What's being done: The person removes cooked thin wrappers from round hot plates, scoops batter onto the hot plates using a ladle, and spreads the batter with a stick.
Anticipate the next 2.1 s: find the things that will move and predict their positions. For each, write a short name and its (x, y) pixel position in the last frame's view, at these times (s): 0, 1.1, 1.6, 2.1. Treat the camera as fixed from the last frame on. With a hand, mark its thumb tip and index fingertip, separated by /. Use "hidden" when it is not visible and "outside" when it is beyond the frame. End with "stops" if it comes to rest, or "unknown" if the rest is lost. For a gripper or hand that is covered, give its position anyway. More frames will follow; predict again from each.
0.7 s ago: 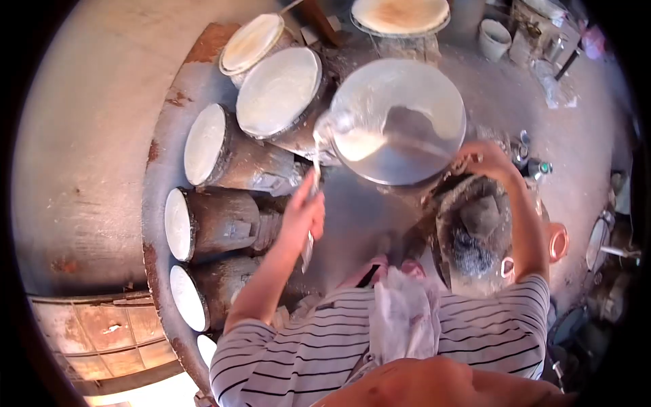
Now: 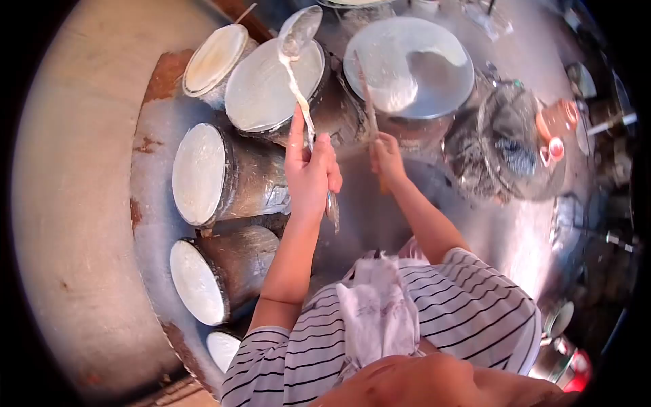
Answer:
metal ladle: (306, 114) (401, 86) (437, 65) (444, 66)
long flat spreading stick: (370, 114) (438, 121) (483, 83) (470, 118)
left hand: (323, 141)/(299, 114) (416, 103)/(393, 81) (453, 78)/(427, 59) (457, 66)/(435, 54)
right hand: (376, 142)/(377, 135) (489, 124)/(481, 122) (509, 112)/(502, 107) (478, 99)/(467, 87)

